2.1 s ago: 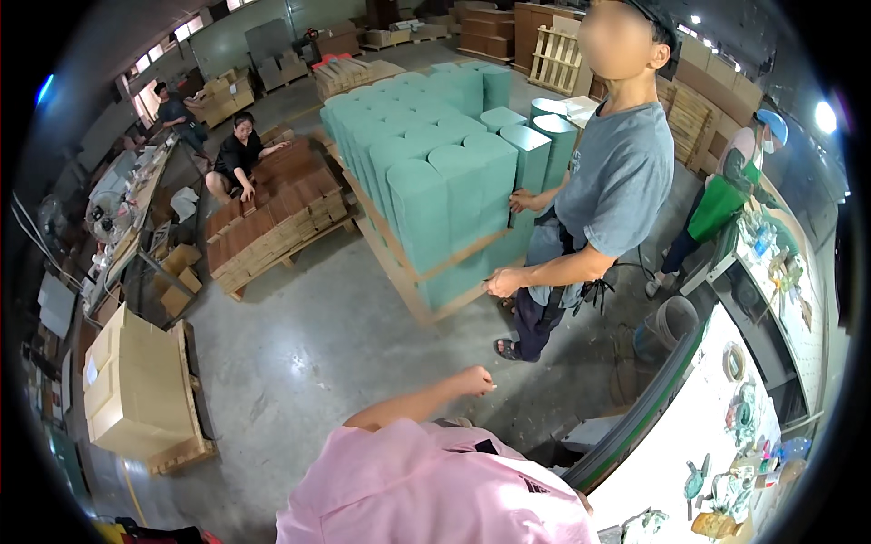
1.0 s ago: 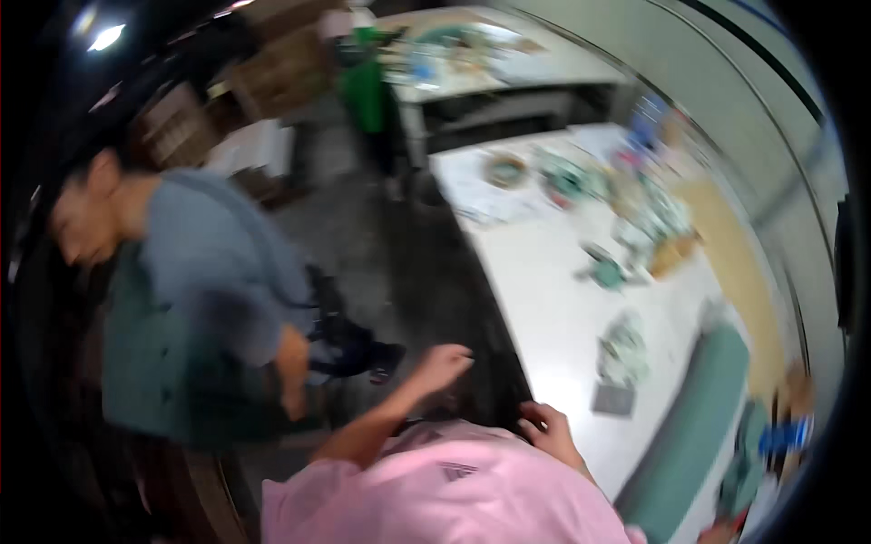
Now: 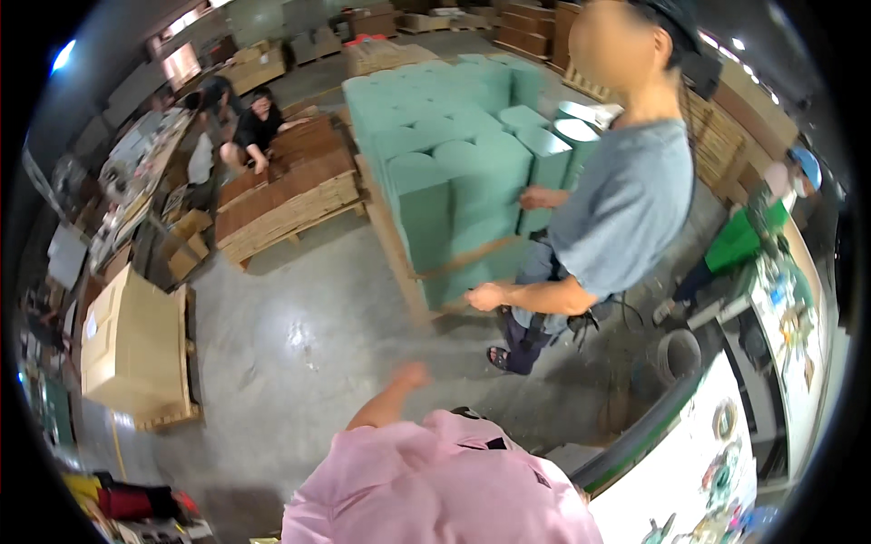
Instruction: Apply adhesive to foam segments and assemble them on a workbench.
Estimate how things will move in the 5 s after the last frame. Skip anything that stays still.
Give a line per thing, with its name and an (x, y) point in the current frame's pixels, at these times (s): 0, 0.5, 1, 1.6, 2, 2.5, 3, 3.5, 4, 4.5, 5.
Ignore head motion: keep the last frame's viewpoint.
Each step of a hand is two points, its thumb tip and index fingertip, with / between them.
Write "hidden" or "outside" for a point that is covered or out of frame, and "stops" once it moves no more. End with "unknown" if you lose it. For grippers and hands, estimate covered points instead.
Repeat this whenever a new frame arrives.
small green-stained sponge applicator: (652, 525) (652, 525) (652, 525) (645, 525) (622, 530) outside (680, 494) (692, 481) (690, 484) (696, 484) (703, 472)
thin metal spatula: (668, 522) (668, 522) (668, 522) (668, 522) (668, 522) (668, 514) (733, 454) (726, 462) (733, 460) (731, 458) (723, 456)
left hand: (428, 384)/(418, 382) (562, 397)/(566, 397) (658, 488)/(662, 489) (657, 519)/(655, 519) (646, 517)/(639, 519) (653, 502)/(657, 497) (729, 446)/(730, 444) (725, 456)/(728, 452) (726, 459)/(730, 454) (729, 447)/(729, 443) (715, 445)/(712, 448)
right hand: (538, 451)/(545, 449) (552, 477)/(559, 474) outside outside (638, 540)/(641, 533) outside/(645, 542) (690, 500)/(691, 494) (701, 487)/(702, 482) (702, 490)/(701, 486) (707, 489)/(706, 484) (713, 479)/(713, 471)

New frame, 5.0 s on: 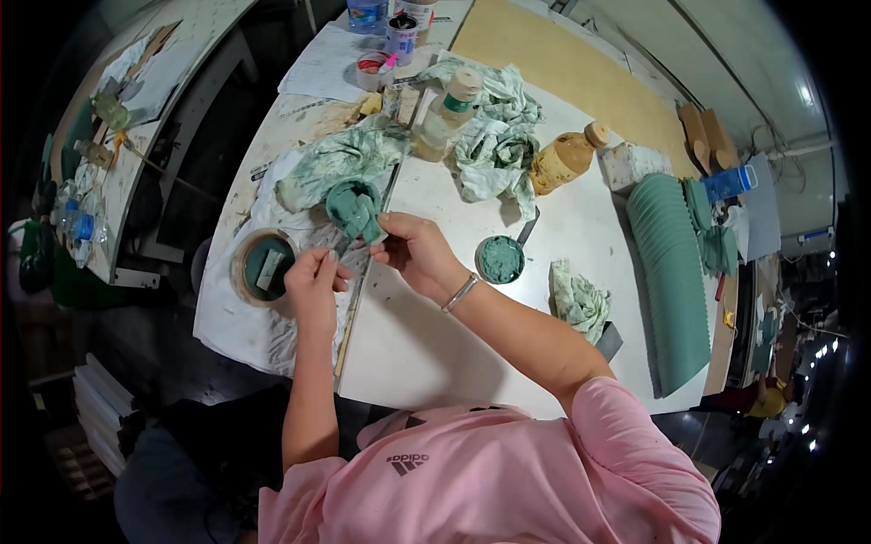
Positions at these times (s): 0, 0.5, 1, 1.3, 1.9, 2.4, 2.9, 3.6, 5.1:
small green-stained sponge applicator: (369, 223) (379, 228) (389, 220) (388, 215) (378, 226) (383, 227) (379, 221) (373, 227) (441, 269)
thin metal spatula: (344, 242) (333, 224) (341, 211) (347, 226) (339, 229) (360, 246) (362, 242) (337, 234) hidden
left hand: (328, 252)/(334, 254) (321, 233)/(326, 240) (327, 214)/(324, 219) (331, 242)/(336, 249) (334, 247)/(338, 254) (343, 258)/(347, 267) (345, 265)/(345, 263) (334, 251)/(338, 257) (443, 287)/(450, 253)
right hand: (384, 217)/(371, 226) (393, 224)/(382, 234) (406, 215)/(393, 225) (403, 211)/(390, 221) (395, 219)/(380, 225) (395, 221)/(382, 226) (390, 215)/(380, 224) (388, 219)/(377, 228) (471, 291)/(458, 294)

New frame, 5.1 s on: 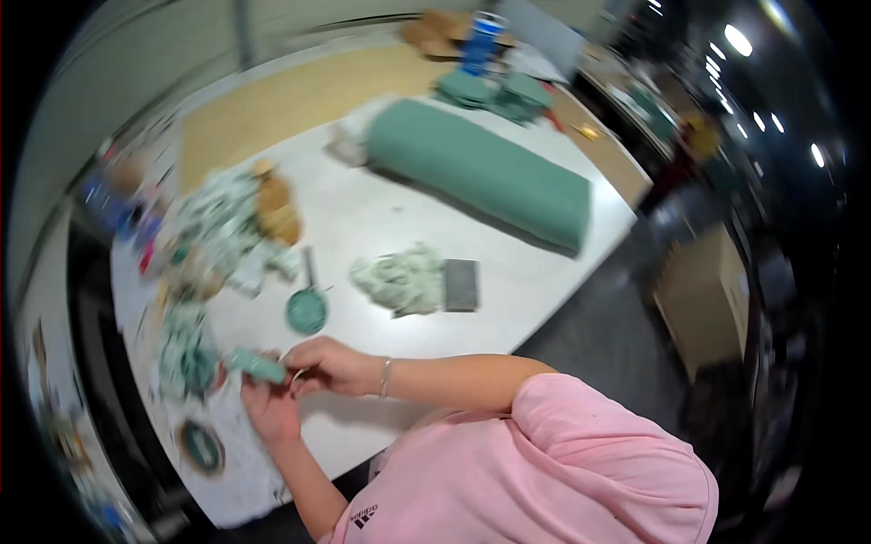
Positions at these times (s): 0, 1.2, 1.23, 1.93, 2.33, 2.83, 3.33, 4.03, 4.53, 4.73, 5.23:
small green-stained sponge applicator: (257, 366) (564, 226) (563, 224) (579, 211) (578, 205) (578, 201) (576, 188) (570, 183) (556, 195) (558, 183) (556, 180)
long row of green rounded panels: (479, 171) (502, 202) (500, 200) (511, 192) (523, 183) (522, 184) stops
left hand: (268, 376)/(260, 347) (565, 224)/(557, 219) (564, 223)/(556, 219) (583, 218)/(577, 209) (582, 211)/(578, 204) (582, 208)/(578, 199) (579, 195)/(576, 186) (572, 191)/(569, 180) (561, 203)/(556, 193) (562, 191)/(557, 182) (558, 188)/(555, 175)
right hand: (290, 361)/(285, 370) (580, 222)/(565, 194) (579, 222)/(564, 196) (581, 229)/(555, 200) stops

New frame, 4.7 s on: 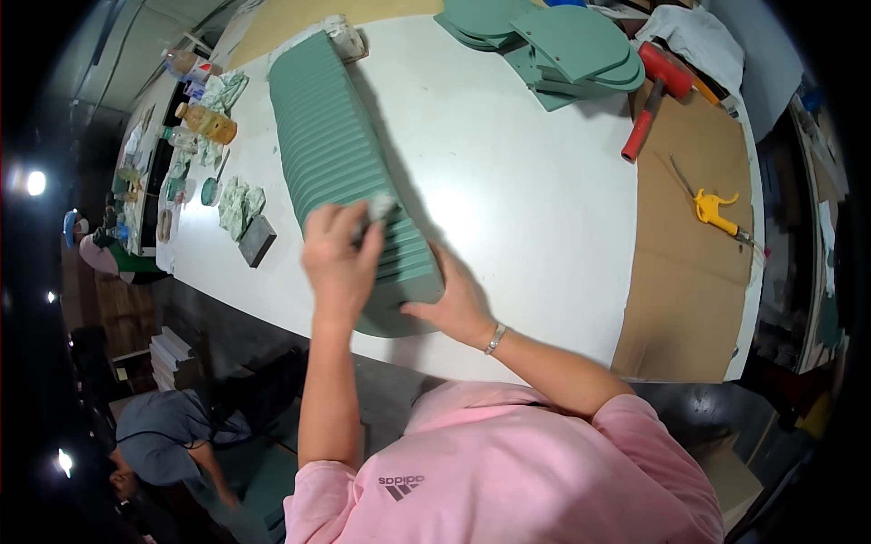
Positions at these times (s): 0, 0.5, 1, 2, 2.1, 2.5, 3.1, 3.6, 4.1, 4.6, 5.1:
small green-stained sponge applicator: (377, 212) (360, 206) (378, 188) (376, 209) (377, 208) (379, 208) (331, 240) (308, 266) (338, 261) (315, 282) (337, 267)
long row of green rounded panels: (343, 174) (344, 175) (345, 168) (346, 171) (344, 173) (345, 171) (348, 180) (350, 181) (352, 187) stops
left hand: (371, 227)/(362, 210) (356, 219)/(355, 197) (371, 206)/(376, 183) (360, 225)/(366, 201) (359, 222)/(365, 199) (365, 224)/(370, 199) (326, 251)/(324, 229) (311, 279)/(302, 260) (334, 276)/(325, 255) (315, 292)/(308, 272) (332, 281)/(324, 260)

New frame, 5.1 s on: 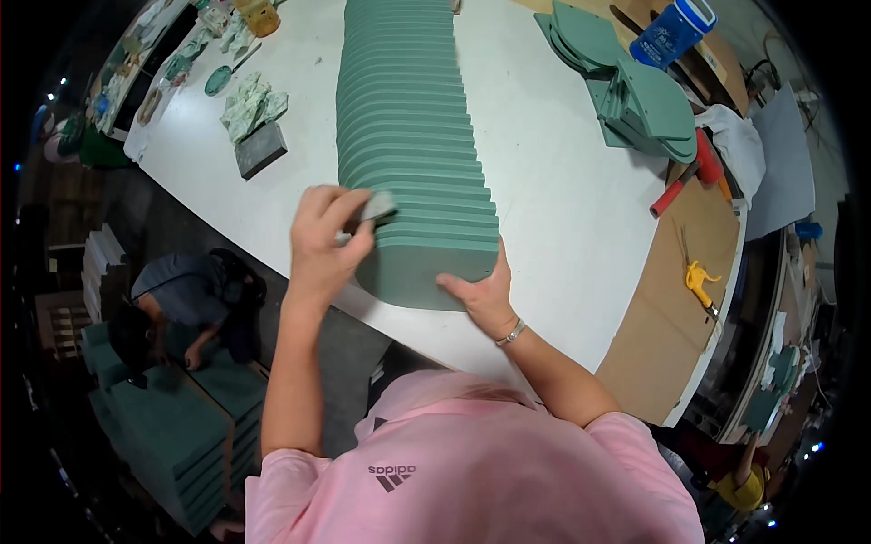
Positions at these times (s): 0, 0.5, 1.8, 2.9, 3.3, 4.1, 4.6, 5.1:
small green-stained sponge applicator: (376, 209) (378, 230) (443, 231) (364, 263) (340, 279) (305, 227) (337, 193) (367, 166)
left hand: (361, 223)/(365, 197) (362, 243)/(377, 212) (431, 251)/(431, 222) (371, 272)/(355, 258) (345, 285)/(333, 278) (308, 239)/(299, 213) (328, 210)/(329, 185) (344, 181)/(362, 153)
right hand: (434, 278)/(476, 222) (436, 278)/(476, 220) (432, 275)/(469, 222) (466, 247)/(484, 218) (476, 228)/(488, 202) (447, 270)/(477, 229) (439, 279)/(474, 230) (435, 281)/(474, 226)

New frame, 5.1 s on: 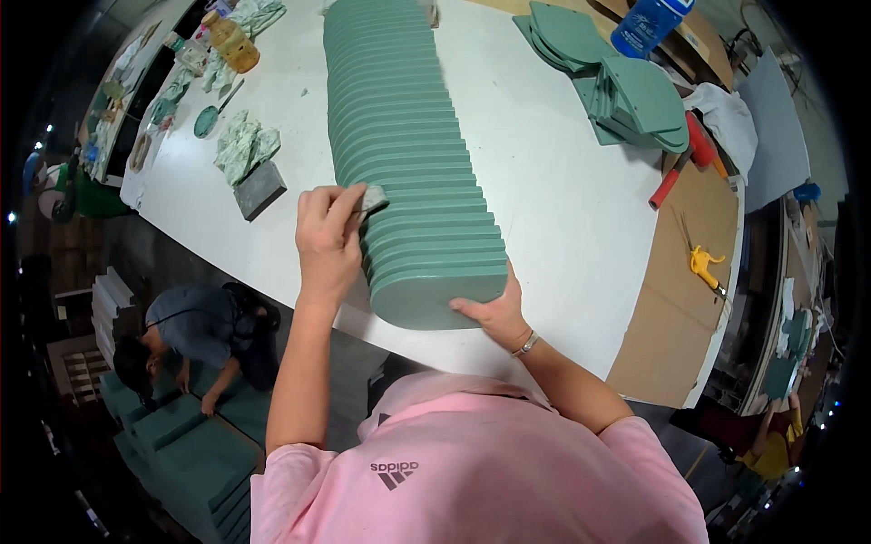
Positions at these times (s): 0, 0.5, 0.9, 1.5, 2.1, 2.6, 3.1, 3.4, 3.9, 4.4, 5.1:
small green-stained sponge applicator: (369, 201) (328, 214) (460, 176) (390, 170) (370, 177) (457, 149) (442, 129) (371, 125) (443, 122) (356, 123) (446, 95)
long row of green rounded panels: (404, 156) (404, 156) (397, 145) (402, 146) (397, 145) (397, 144) (397, 143) stops
left hand: (348, 218)/(362, 189) (317, 231)/(320, 203) (428, 178)/(456, 165) (366, 181)/(389, 157) (351, 192)/(363, 166) (431, 156)/(453, 136) (433, 144)/(433, 119) (374, 137)/(364, 126) (427, 135)/(438, 109) (348, 137)/(348, 114) (439, 105)/(436, 85)

